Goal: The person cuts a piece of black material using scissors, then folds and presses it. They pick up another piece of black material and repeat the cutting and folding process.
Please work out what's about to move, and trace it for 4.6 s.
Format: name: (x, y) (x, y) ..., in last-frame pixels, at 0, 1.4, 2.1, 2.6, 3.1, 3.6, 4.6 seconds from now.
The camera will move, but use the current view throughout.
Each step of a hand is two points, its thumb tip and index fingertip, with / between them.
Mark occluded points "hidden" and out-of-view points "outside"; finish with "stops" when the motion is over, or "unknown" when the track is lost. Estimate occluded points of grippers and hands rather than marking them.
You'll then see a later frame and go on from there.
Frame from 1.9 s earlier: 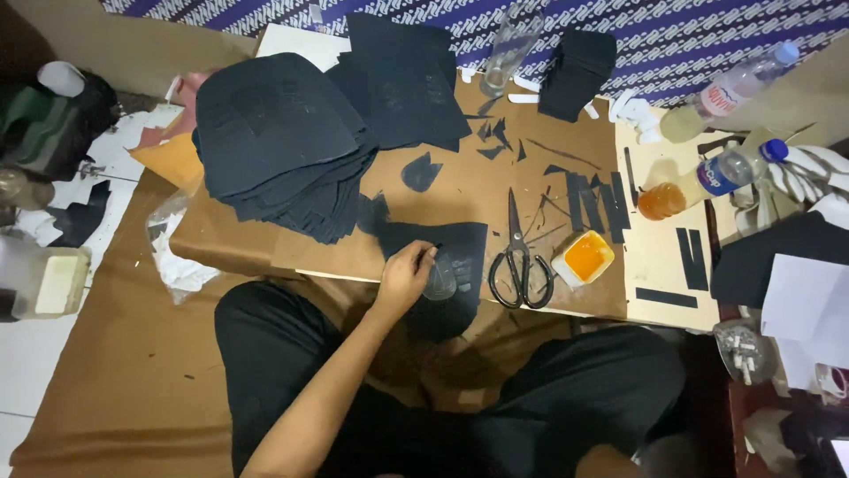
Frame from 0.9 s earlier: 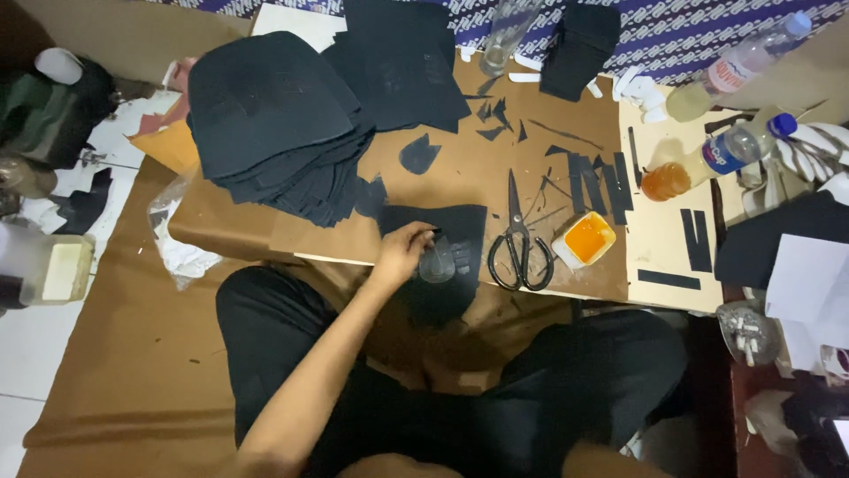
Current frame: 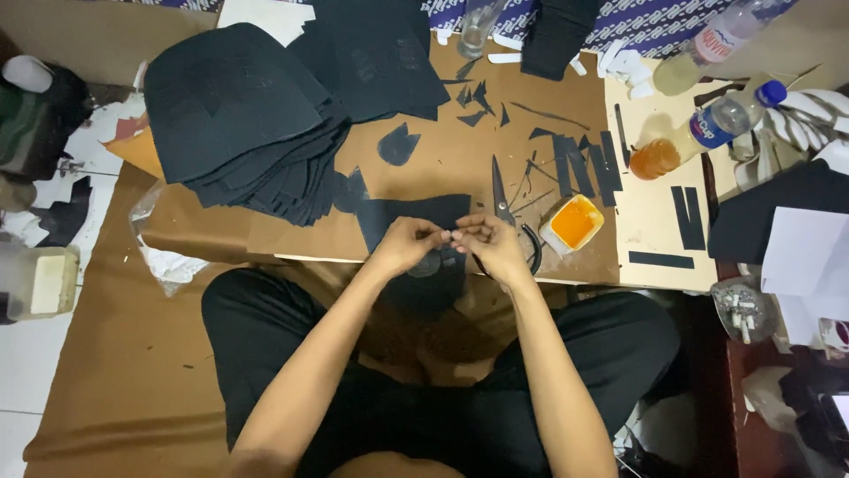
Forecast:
black-handled scissors: (505, 216) (505, 216) (505, 216) (505, 216) (505, 216) (505, 216) (466, 309)
right hand: (457, 236)/(461, 223) (468, 237)/(468, 227) (467, 236)/(467, 226) (464, 236)/(467, 226) (461, 235)/(467, 227) (481, 225)/(497, 217) (470, 309)/(468, 347)

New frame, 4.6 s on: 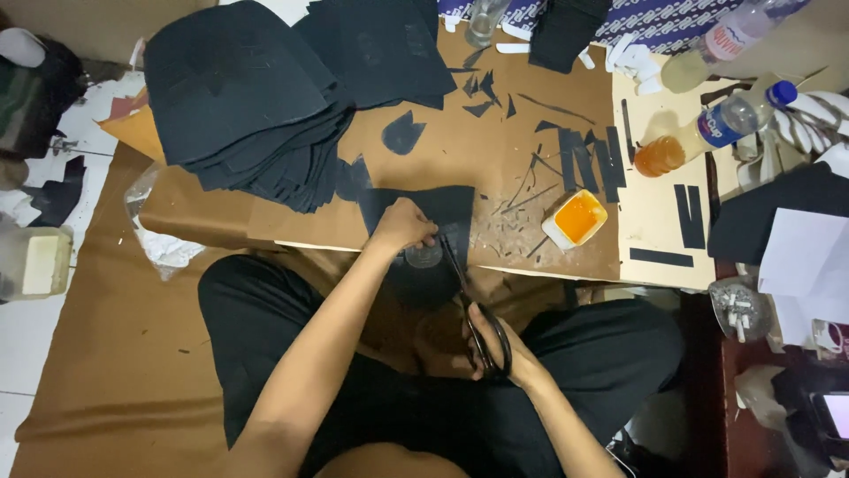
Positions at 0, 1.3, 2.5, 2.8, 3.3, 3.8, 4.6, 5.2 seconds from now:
black-handled scissors: (471, 300) (505, 218) (501, 168) stops
black rounded panel with stripes: (426, 248) (426, 248) (426, 228) (424, 227) (428, 234) (423, 243) (422, 268) (429, 274)
black tulip-shaped cutout: (423, 254) (423, 254) hidden hidden hidden (423, 247) (423, 270) (431, 276)
left hand: (430, 229)/(428, 232) (401, 206)/(417, 220) (442, 262)/(444, 232) (439, 262)/(443, 231) (433, 266)/(442, 233) (387, 260)/(372, 263) (398, 270)/(394, 276) (400, 261)/(401, 266)
right hand: (471, 301)/(466, 339) (493, 232)/(508, 238) (445, 222)/(479, 216) (448, 221)/(484, 210) (449, 242)/(481, 239) (455, 253)/(484, 242) (443, 262)/(450, 264) (461, 266)/(460, 273)

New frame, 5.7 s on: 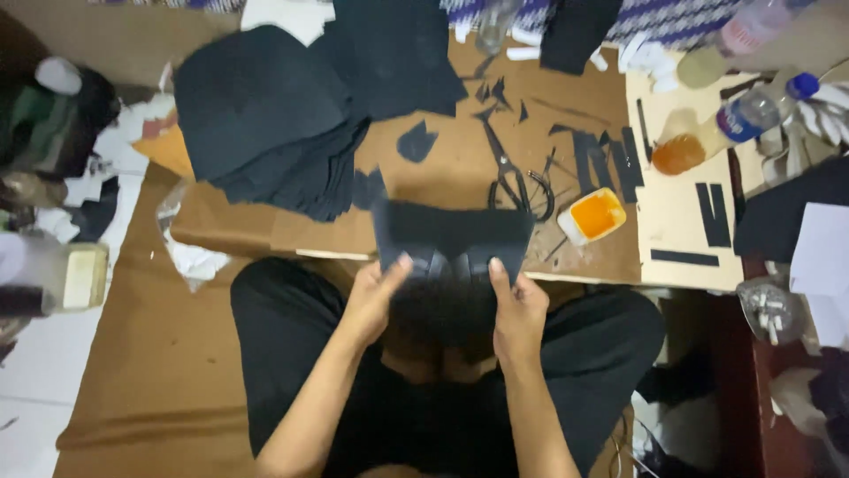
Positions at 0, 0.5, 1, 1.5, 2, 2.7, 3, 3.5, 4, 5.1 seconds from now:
black rounded panel with stripes: (447, 272) (442, 260) (427, 255) (419, 237) (452, 234) (479, 246) (478, 245) (445, 265) (449, 275) (459, 287)
black tulip-shaped cutout: (450, 274) (441, 264) (427, 252) (420, 237) (452, 240) (478, 251) (480, 247) (444, 268) (450, 279) (457, 303)
left hand: (404, 245)/(410, 259) (398, 231)/(401, 254) (415, 275)/(403, 251) (395, 221)/(391, 234) (429, 218)/(418, 234) (452, 227)/(442, 245) (450, 239)/(444, 250) (424, 285)/(415, 282) (425, 304)/(418, 288) (423, 290)/(424, 292)
right hand: (495, 247)/(487, 266) (489, 253)/(483, 258) (455, 270)/(460, 249) (443, 257)/(452, 235) (473, 227)/(487, 223) (512, 234)/(518, 228) (507, 238)/(518, 236) (475, 270)/(489, 251) (468, 307)/(492, 262) (489, 294)/(495, 282)

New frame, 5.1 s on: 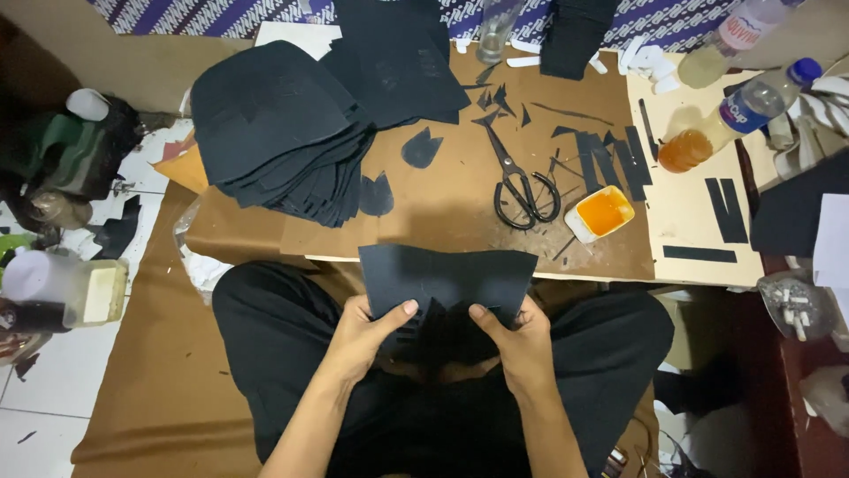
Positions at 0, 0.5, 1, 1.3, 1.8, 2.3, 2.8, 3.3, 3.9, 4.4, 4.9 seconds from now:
black rounded panel with stripes: (446, 305) (443, 307) (442, 305) (440, 305) (444, 308) (442, 297) (446, 303) (449, 310) (448, 298) (450, 281) (437, 283)
black tulip-shaped cutout: (444, 321) (443, 322) (442, 324) (439, 322) (440, 322) (442, 301) (447, 311) (450, 318) (450, 300) (454, 282) (433, 288)
left hand: (410, 308)/(412, 311) (431, 312)/(415, 291) (437, 302)/(406, 276) (430, 298)/(407, 275) (429, 305)/(411, 278) (424, 310)/(422, 288) (424, 332)/(427, 300) (414, 308)/(422, 287) (406, 285)/(418, 274) (414, 278)/(420, 265) (420, 266)/(429, 255)
right hand: (477, 312)/(482, 300) (466, 310)/(479, 290) (457, 306)/(473, 285) (456, 297)/(472, 288) (457, 303)/(476, 300) (468, 311)/(481, 297) (473, 327)/(486, 302) (479, 329)/(493, 306) (495, 298)/(497, 282) (499, 282)/(511, 266) (462, 259)/(486, 202)

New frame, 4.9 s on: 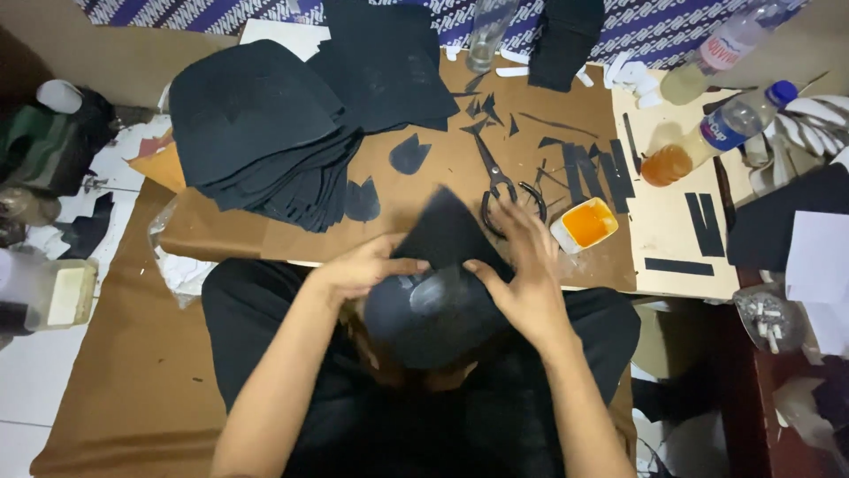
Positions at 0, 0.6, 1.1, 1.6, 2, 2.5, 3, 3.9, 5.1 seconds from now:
black rounded panel with stripes: (438, 284) (435, 239) (432, 251) (431, 252) (427, 251) (436, 251) stops
black tulip-shaped cutout: (435, 289) (432, 235) (433, 242) (432, 242) (428, 243) (450, 288) (445, 287) (443, 258) (443, 257)
left hand: (421, 267)/(430, 256) (423, 191)/(428, 185) (417, 213)/(438, 203) (431, 207)/(441, 202) (436, 214)/(441, 208) (426, 209)/(430, 194) (431, 284)/(429, 283) (427, 249)/(424, 253) (430, 247)/(422, 256)
right hand: (466, 262)/(492, 206) (470, 255)/(499, 235) (449, 239)/(443, 210) (448, 233)/(443, 211) (440, 250)/(435, 239) (470, 317)/(466, 295) (458, 281)/(472, 252) (456, 249)/(472, 244) (456, 247)/(473, 246)

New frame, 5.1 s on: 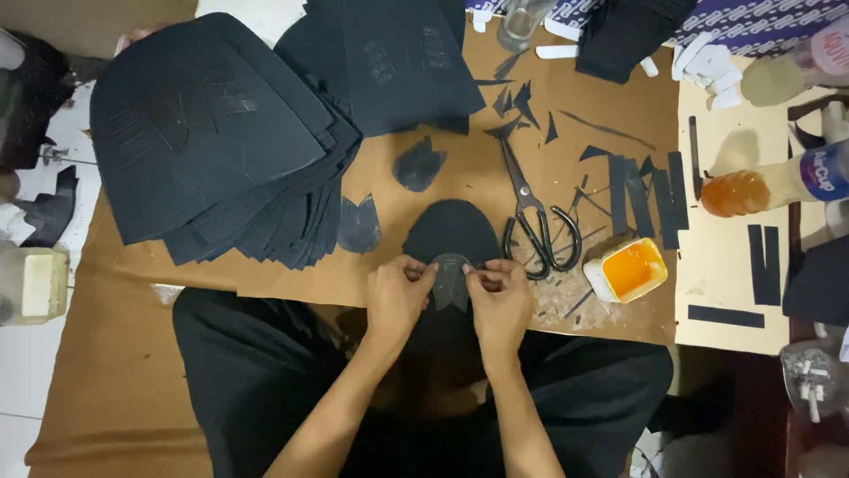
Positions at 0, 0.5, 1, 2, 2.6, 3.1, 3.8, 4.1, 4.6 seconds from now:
left hand: (436, 270)/(426, 277) (451, 263)/(457, 260) (433, 261)/(453, 259) (450, 288)/(455, 261) (449, 291)/(451, 257) (444, 290)/(453, 262) (430, 268)/(447, 260) (428, 266)/(447, 259) (438, 283)/(448, 260)
right hand: (467, 270)/(488, 268) (469, 267)/(486, 263) (465, 281)/(484, 268) (468, 293)/(483, 280) (465, 295)/(491, 290) (467, 300)/(490, 292) (444, 304)/(436, 292) (443, 298)/(455, 287) (442, 317)/(443, 315)

